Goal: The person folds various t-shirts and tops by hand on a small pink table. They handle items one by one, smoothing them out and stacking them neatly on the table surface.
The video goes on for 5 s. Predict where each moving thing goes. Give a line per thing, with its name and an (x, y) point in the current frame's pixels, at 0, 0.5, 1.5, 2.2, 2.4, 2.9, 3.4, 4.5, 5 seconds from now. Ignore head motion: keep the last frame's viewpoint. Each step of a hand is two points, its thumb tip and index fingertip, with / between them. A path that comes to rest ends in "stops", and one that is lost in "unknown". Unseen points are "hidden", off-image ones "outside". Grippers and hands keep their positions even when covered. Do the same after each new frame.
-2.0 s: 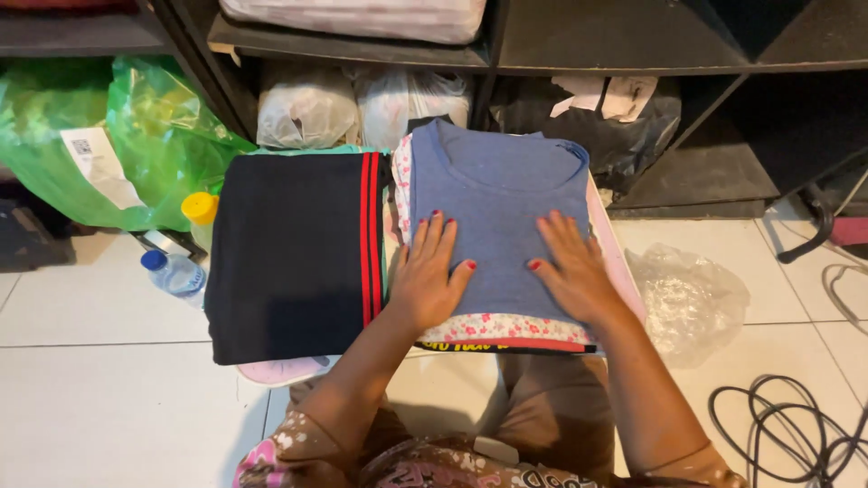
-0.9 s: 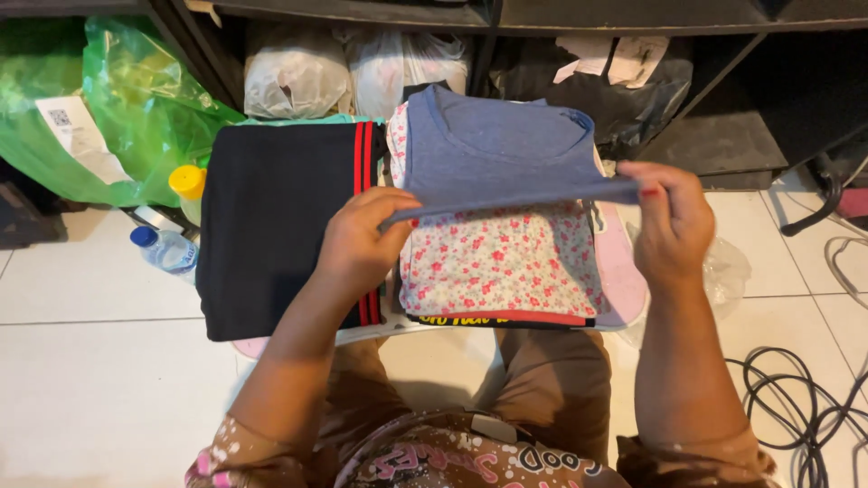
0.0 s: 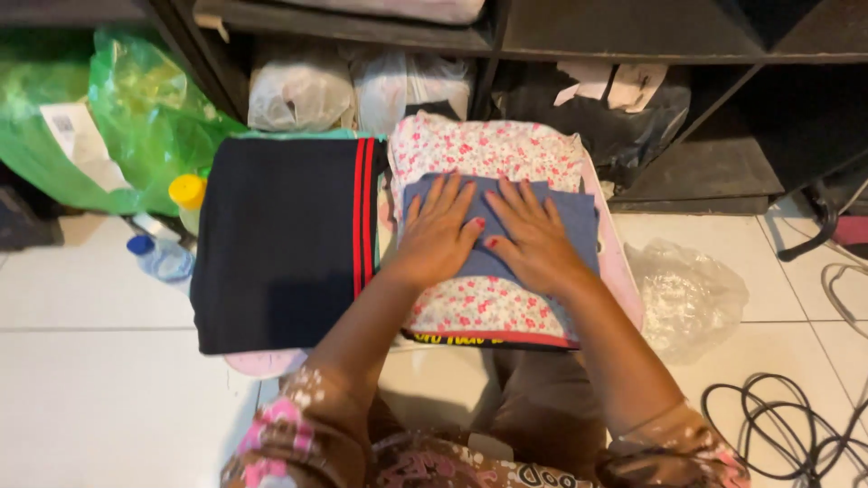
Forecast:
blue t-shirt: (499, 225) (511, 220) (298, 160) stops
white and pink floral top: (488, 156) (488, 156) (488, 156) (492, 213) (497, 199) (513, 231) (505, 221) (391, 82) (277, 272)
left hand: (480, 223)/(472, 187) (431, 258)/(446, 232) (385, 230)/(385, 188) (418, 308)/(433, 294) (432, 263)/(442, 254) (453, 189)/(433, 147) (491, 220)/(491, 180) (522, 337)/(519, 277) (508, 315)/(504, 278)
right hand: (503, 229)/(503, 186) (592, 288)/(578, 246) (475, 232)/(462, 196) (592, 305)/(581, 297) (628, 274)/(612, 274) (627, 180)/(621, 180) (511, 221)/(515, 187) (430, 139)/(417, 150) (326, 291)/(328, 247)

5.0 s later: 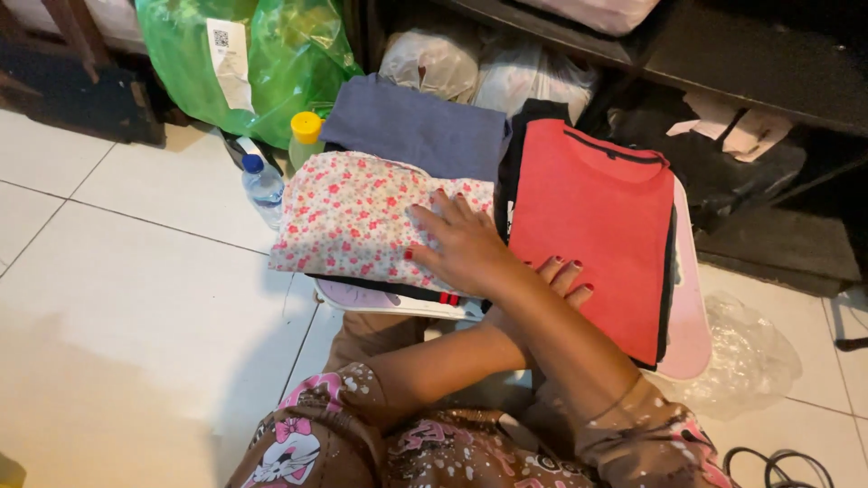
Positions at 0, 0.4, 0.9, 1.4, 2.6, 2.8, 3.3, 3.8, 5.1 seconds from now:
coral red t-shirt: (594, 237) (594, 237) (635, 217) (643, 259) (679, 204) (684, 151) (427, 132) (434, 123) (434, 123)
black t-shirt with white and yellow lettering: (515, 169) (515, 169) (515, 169) (515, 169) (515, 169) (515, 169) (515, 169) (584, 236) (593, 211)
left hand: (583, 320)/(590, 283) (561, 332)/(557, 258) (521, 277)/(531, 271) (547, 245)/(561, 231) (491, 240)/(477, 192) (494, 260)/(480, 206) (500, 273)/(473, 238) (531, 308)/(538, 298) (583, 201)/(582, 158)
right hand: (419, 251)/(425, 212) (612, 272)/(621, 238) (672, 333)/(660, 322) (740, 285)/(742, 280) (705, 218)/(613, 189) (740, 143)/(697, 129) (438, 180)/(436, 146) (620, 381)/(625, 322) (635, 204)/(655, 180)

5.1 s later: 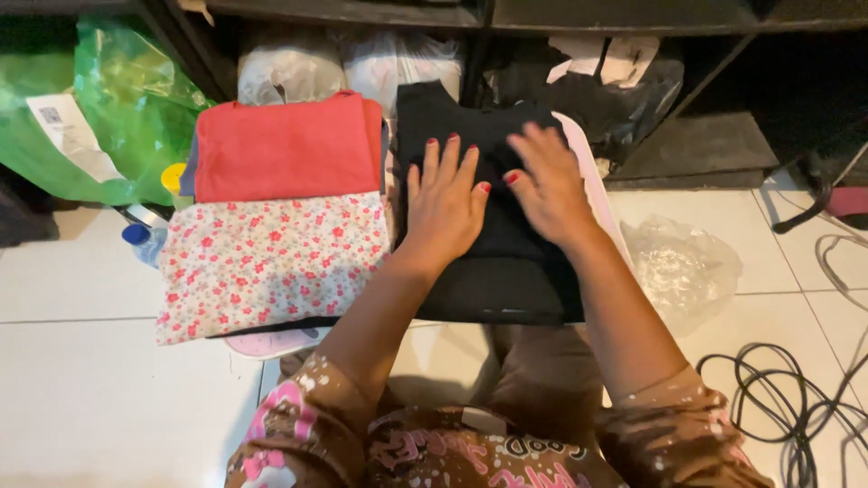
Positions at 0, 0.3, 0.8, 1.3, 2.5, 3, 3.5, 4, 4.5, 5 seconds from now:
black t-shirt with white and yellow lettering: (491, 183) (488, 174) (541, 144) (258, 270) (271, 273) stops
plain black t-shirt: (499, 291) (499, 291) (499, 291) (499, 291) (496, 204) (502, 221) (497, 235) (515, 187) (497, 190) (577, 96)
left hand: (474, 178)/(461, 135) (443, 174)/(420, 155) (421, 284)/(388, 231) (116, 241)/(177, 197) (454, 319)/(462, 277) (449, 327)/(454, 308) (456, 288)/(469, 267) (450, 125)/(416, 94) (472, 196)/(441, 165) (362, 258)/(331, 212)
right hand: (525, 165)/(536, 136) (525, 189)/(534, 159) (579, 136)/(557, 148) (321, 309)/(298, 251) (573, 286)/(559, 269) (630, 311)/(632, 292) (621, 315)/(620, 307) (575, 138)/(594, 115) (532, 223)/(542, 177) (633, 83)/(587, 81)

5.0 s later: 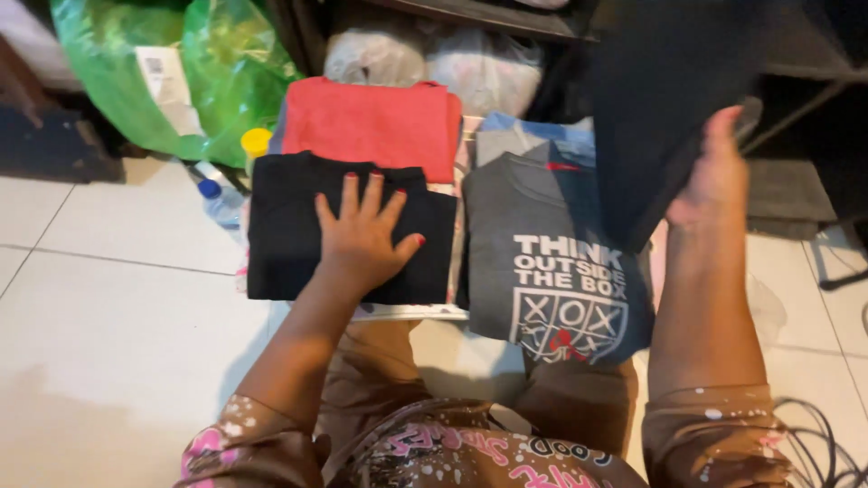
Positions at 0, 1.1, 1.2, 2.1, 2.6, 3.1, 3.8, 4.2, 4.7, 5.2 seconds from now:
plain black t-shirt: (658, 115) (375, 134) (369, 128) stops
dark grey 'Think outside the box' t-shirt: (559, 258) (559, 258) (559, 258) (567, 264) (577, 264) (563, 205) (560, 214) stops
left hand: (415, 240)/(393, 192) (384, 162)/(362, 129) (428, 219)/(423, 184) (485, 359)/(496, 354) (491, 342)/(474, 359) (554, 219)/(550, 191) (539, 238)/(530, 207) stops
right hand: (716, 110)/(666, 103) (437, 204)/(429, 163) (500, 232)/(487, 200) (624, 357)/(642, 367) (685, 368)/(697, 312) (614, 192)/(624, 164) (569, 221)/(577, 196) stops

